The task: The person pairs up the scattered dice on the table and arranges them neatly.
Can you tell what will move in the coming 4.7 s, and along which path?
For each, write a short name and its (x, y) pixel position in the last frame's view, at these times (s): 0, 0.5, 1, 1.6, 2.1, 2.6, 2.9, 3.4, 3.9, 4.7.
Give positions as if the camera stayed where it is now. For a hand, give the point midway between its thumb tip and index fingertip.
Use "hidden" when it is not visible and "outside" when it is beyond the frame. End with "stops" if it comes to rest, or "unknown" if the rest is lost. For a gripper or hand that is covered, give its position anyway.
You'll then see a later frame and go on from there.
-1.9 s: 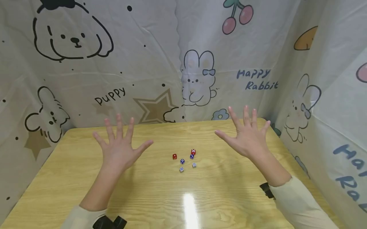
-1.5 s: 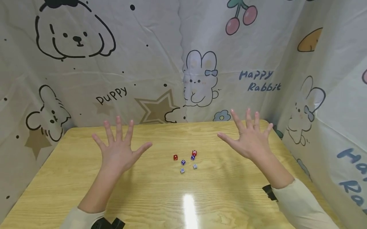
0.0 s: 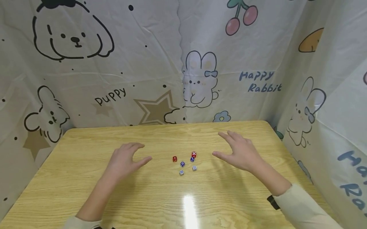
white die with blue dots: (182, 173) (182, 173) (182, 173) (182, 173) (182, 173) (182, 173) (182, 173) (181, 172) (183, 175) (189, 182)
left hand: (148, 151) (159, 159) (166, 164) (173, 169) (178, 171) (181, 171) (181, 171) (181, 172) (183, 175) (188, 181)
right hand: (216, 142) (211, 149) (207, 157) (204, 164) (201, 167) (199, 169) (197, 169) (196, 170) (195, 171) (193, 175)

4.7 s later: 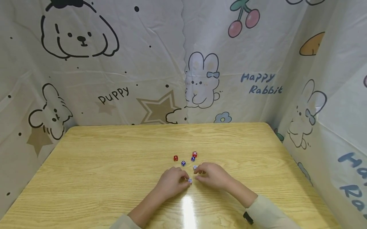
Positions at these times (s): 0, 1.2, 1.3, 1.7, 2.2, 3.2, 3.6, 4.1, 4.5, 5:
right hand: (194, 174) (192, 181) (192, 181) (192, 180) (196, 172) (196, 165) (195, 166) (196, 167) (197, 169) (198, 172)

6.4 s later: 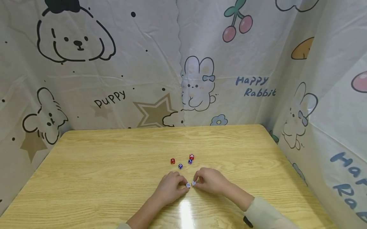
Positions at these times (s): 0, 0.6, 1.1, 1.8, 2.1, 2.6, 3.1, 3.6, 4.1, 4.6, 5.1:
left hand: (187, 185) (188, 186) (188, 186) (188, 186) (186, 183) (179, 173) (179, 168) stops

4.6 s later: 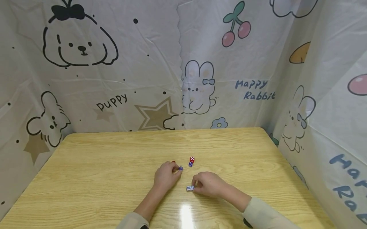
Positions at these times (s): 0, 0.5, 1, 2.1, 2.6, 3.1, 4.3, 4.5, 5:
blue die: (181, 169) (181, 169) (181, 172) (183, 178) stops
left hand: (180, 169) (180, 170) (181, 173) (183, 178) stops
right hand: (192, 187) (192, 187) (192, 187) (192, 187) (192, 187) (192, 187) (197, 175) (197, 172) (196, 170)

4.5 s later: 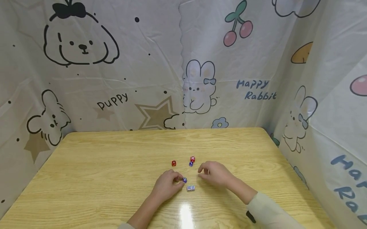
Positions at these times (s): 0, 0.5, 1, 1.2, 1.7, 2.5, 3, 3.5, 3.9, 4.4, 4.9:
right hand: (198, 172) (197, 170) (196, 168) (195, 167) (194, 165) (193, 164) (192, 163) (192, 164) (192, 165) (195, 166) (196, 168)

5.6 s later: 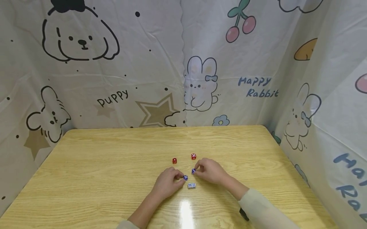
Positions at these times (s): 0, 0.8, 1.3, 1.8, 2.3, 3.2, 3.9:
blue die: (194, 171) (192, 174) (191, 176) stops
left hand: (184, 177) (184, 177) (184, 177) (185, 178) (185, 177) (177, 170) (170, 160)

